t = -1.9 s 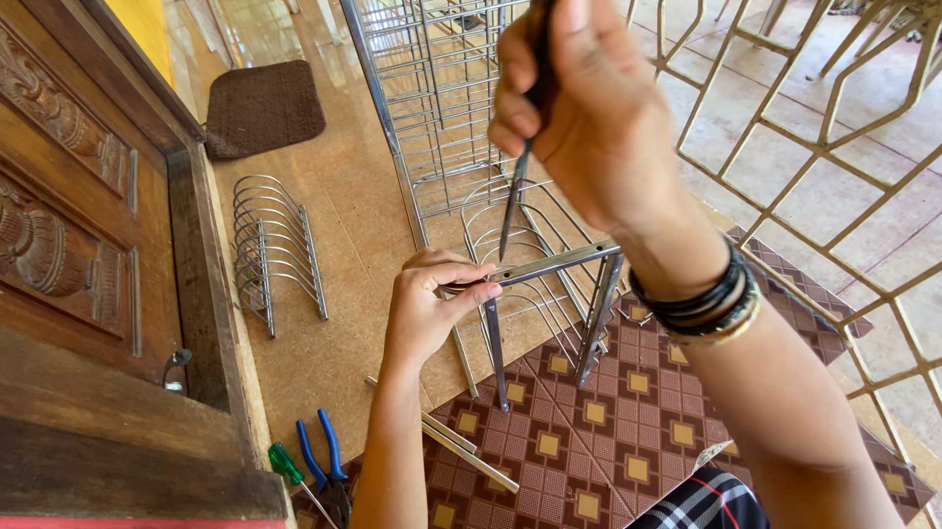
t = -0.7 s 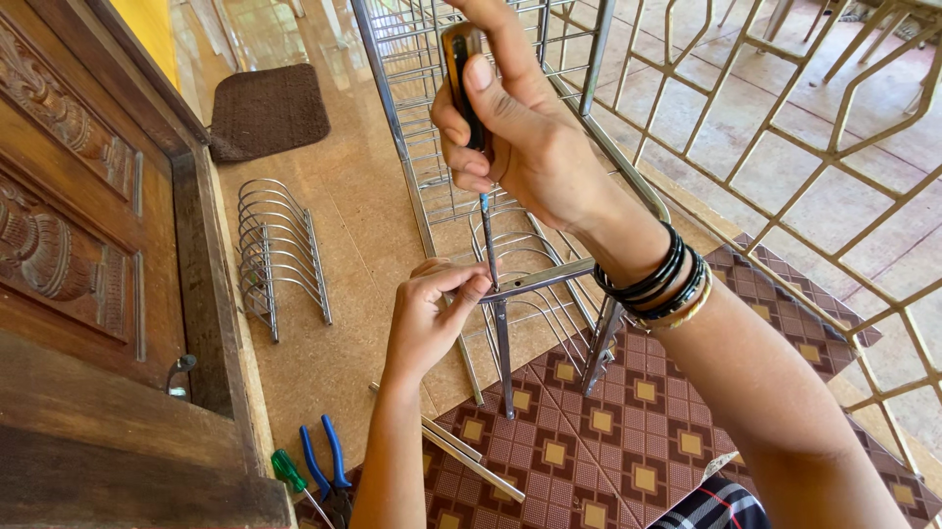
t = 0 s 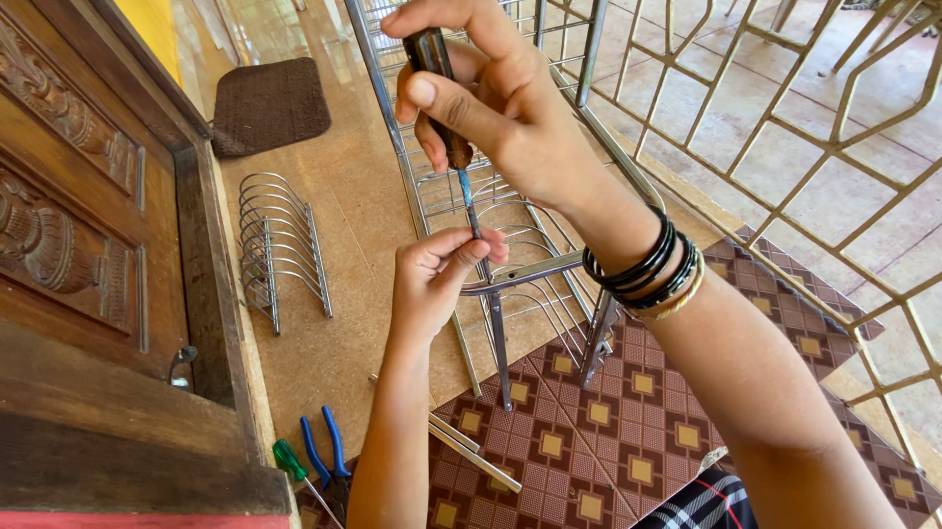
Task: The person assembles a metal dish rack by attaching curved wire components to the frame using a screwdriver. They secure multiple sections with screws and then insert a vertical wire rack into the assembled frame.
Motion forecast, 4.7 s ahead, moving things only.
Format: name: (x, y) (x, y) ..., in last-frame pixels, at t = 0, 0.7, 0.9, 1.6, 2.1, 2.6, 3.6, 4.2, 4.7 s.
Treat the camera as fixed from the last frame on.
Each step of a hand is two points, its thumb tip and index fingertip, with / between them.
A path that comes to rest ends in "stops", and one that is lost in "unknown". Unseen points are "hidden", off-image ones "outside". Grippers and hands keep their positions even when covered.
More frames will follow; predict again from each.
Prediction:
brown-handled screwdriver: (459, 159) (479, 160) (491, 155) (460, 164) (457, 174) (458, 177) (472, 161) (482, 152) (478, 165)
right hand: (413, 93)/(402, 34) (421, 79)/(432, 28) (450, 68)/(459, 26) (434, 84)/(409, 35) (447, 98)/(395, 39) (432, 113)/(391, 72) (420, 94)/(427, 38) (419, 92)/(434, 17) (438, 109)/(433, 37)

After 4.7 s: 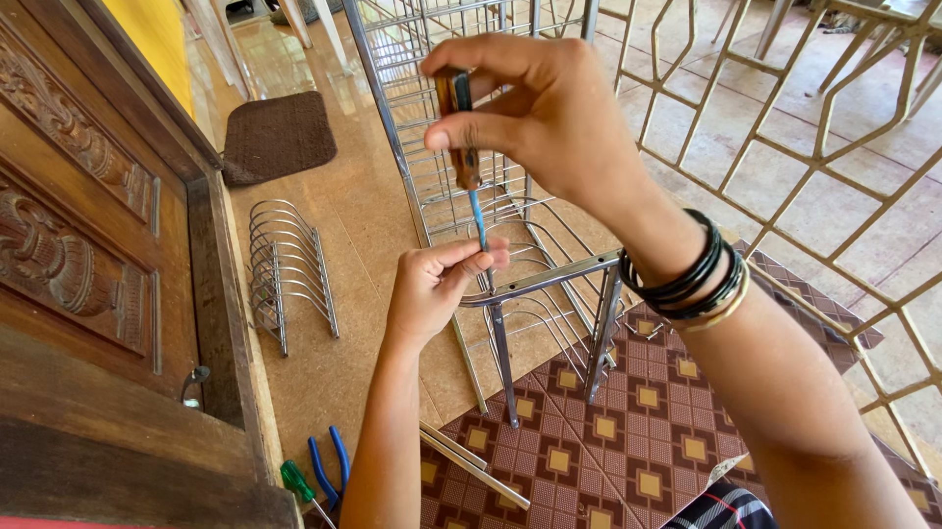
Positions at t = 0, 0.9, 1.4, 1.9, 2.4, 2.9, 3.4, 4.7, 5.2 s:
brown-handled screwdriver: (469, 181) (459, 181) (453, 194) (481, 169) (471, 179) (478, 184) (466, 185) (470, 192) (468, 192)
left hand: (494, 258)/(499, 246) (485, 245)/(491, 239) (483, 248)/(490, 244) (502, 245)/(507, 239) (497, 244)/(501, 241) (491, 238)/(484, 222) (495, 237)/(496, 224) (492, 230)/(500, 216) (489, 228)/(498, 222)
right hand: (432, 132)/(425, 70) (440, 127)/(404, 71) (429, 129)/(403, 91) (450, 120)/(457, 53) (425, 123)/(412, 78) (428, 119)/(431, 99) (422, 133)/(435, 79) (436, 141)/(407, 74) (441, 144)/(414, 71)

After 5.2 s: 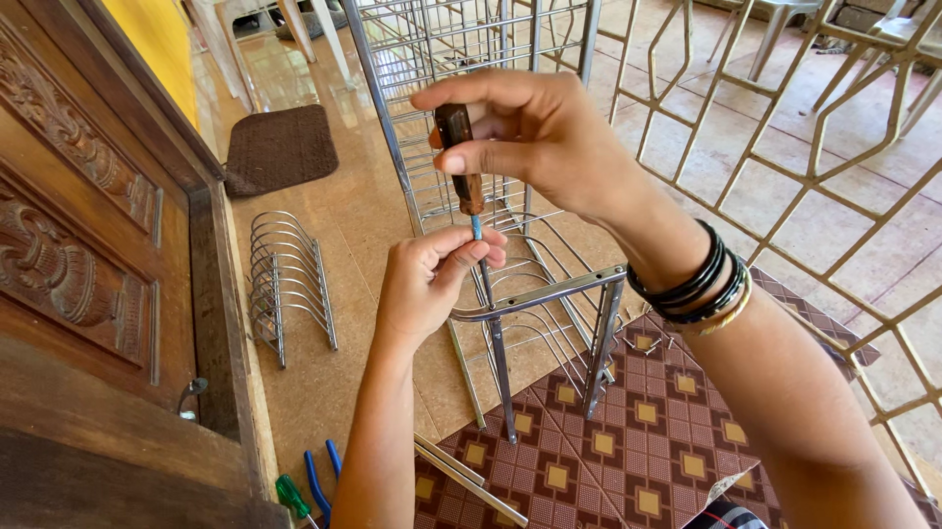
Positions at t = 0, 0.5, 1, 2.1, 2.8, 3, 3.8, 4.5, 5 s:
brown-handled screwdriver: (473, 207) (475, 216) (475, 204) (502, 203) (509, 259) (555, 196) (682, 384) (633, 400) (614, 392)
left hand: (491, 241)/(500, 236) (497, 231)/(504, 229) (490, 228)/(500, 209) (487, 340)/(480, 351) (471, 277)/(482, 286) (471, 284)/(484, 298) (486, 291)/(488, 305) (470, 283)/(486, 288) (475, 287)/(488, 283)
right hand: (446, 160)/(421, 89) (437, 172)/(417, 104) (434, 166)/(434, 121) (430, 123)/(520, 149) (449, 189)/(517, 214) (531, 96)/(571, 145) (723, 325)/(713, 355) (655, 361)/(648, 365) (639, 312)/(645, 279)

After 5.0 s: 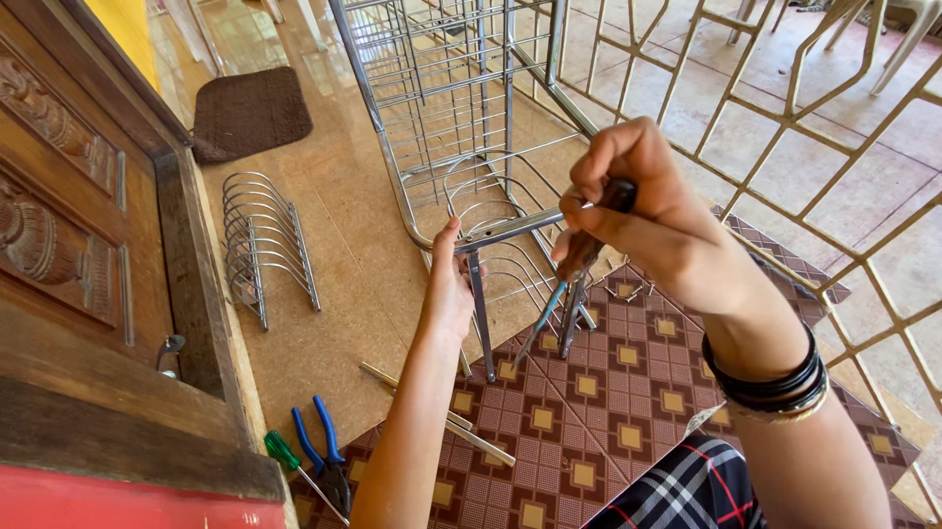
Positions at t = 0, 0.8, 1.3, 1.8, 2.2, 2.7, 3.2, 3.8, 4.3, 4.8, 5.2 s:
brown-handled screwdriver: (568, 273) (633, 352) (626, 365) (640, 355) stops
left hand: (450, 225)/(465, 230) (475, 344)/(464, 348) (467, 352)/(459, 344) (468, 346)/(465, 341) (459, 340)/(459, 335) (415, 295)/(423, 296) (381, 213)/(430, 195) (420, 217)/(439, 193) (425, 300)/(438, 304) (473, 334)/(470, 339) (477, 331)/(475, 339)
right hand: (597, 217)/(602, 183) (658, 310)/(664, 308) (658, 322)/(661, 324) (580, 324)/(592, 311) (566, 327)/(575, 325) (557, 321)/(576, 318) (570, 291)/(573, 296) (571, 291)/(575, 296) (565, 303)/(573, 302) (599, 321)/(604, 324) (597, 323)/(600, 323)

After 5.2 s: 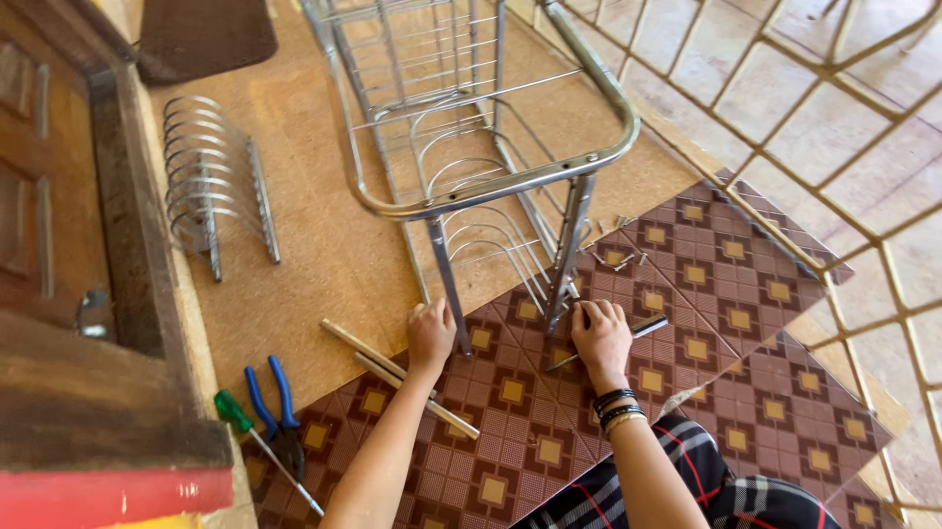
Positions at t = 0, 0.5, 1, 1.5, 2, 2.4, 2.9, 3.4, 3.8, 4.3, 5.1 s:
curved wire plate holder: (219, 185) (219, 185) (205, 179) (227, 197) (206, 197) (26, 113) (369, 90) (446, 102) (575, 36) outside outside
left hand: (449, 302)/(448, 310) (404, 276)/(405, 293) (226, 181)/(168, 179) (257, 224)/(220, 224) (264, 257)/(213, 264) (241, 308)/(154, 314) (519, 315)/(433, 326) (593, 325)/(507, 328) (457, 240)/(415, 194) (551, 110)/(462, 62) (450, 16)/outside
right hand: (578, 306)/(582, 306) (577, 309)/(582, 307) (576, 316)/(581, 312) (579, 313)/(584, 313) (577, 311)/(582, 311) (595, 287)/(599, 292) (630, 230)/(648, 190) (570, 154)/(561, 99) (644, 161)/(648, 139) (488, 178)/(506, 142) (577, 82)/(611, 51)

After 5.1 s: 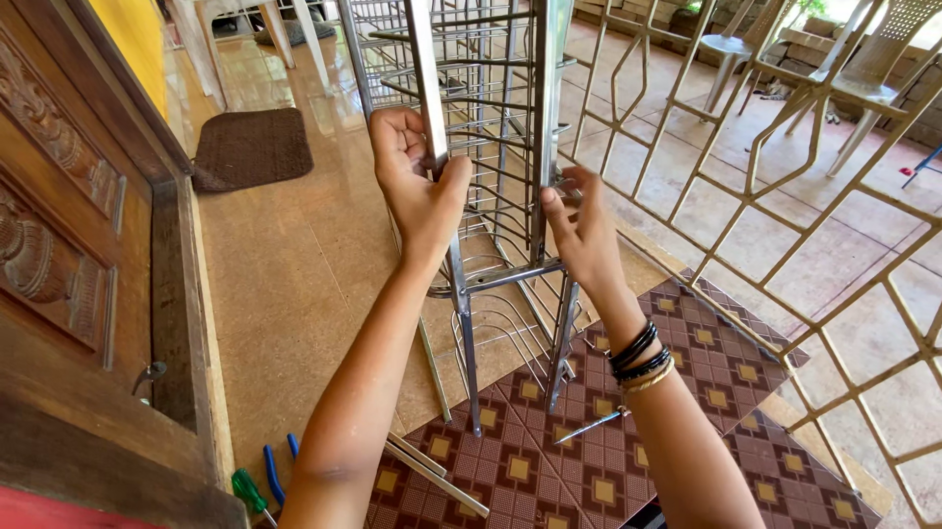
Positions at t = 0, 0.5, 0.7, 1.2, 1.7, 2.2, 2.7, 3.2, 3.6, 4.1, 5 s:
curved wire plate holder: (478, 125) (497, 136) (495, 139) (481, 139) (527, 133) (520, 137) (484, 123) (567, 98) (509, 107) (517, 108) (512, 125)
left hand: (452, 159)/(424, 131) (465, 146)/(447, 121) (467, 142)/(446, 119) (450, 168)/(425, 144) (504, 169)/(485, 144) (483, 180)/(471, 149) (469, 143)/(442, 118) (515, 215)/(493, 133) (467, 222)/(464, 145) (474, 206)/(468, 140) (482, 200)/(465, 136)
right hand: (547, 194)/(572, 171) (527, 224)/(547, 185) (525, 227)/(558, 181) (524, 232)/(552, 188) (527, 219)/(569, 197) (512, 227)/(562, 192) (510, 192)/(543, 175) (550, 172)/(591, 153) (529, 184)/(576, 175) (540, 180)/(583, 179) (542, 194)/(583, 171)

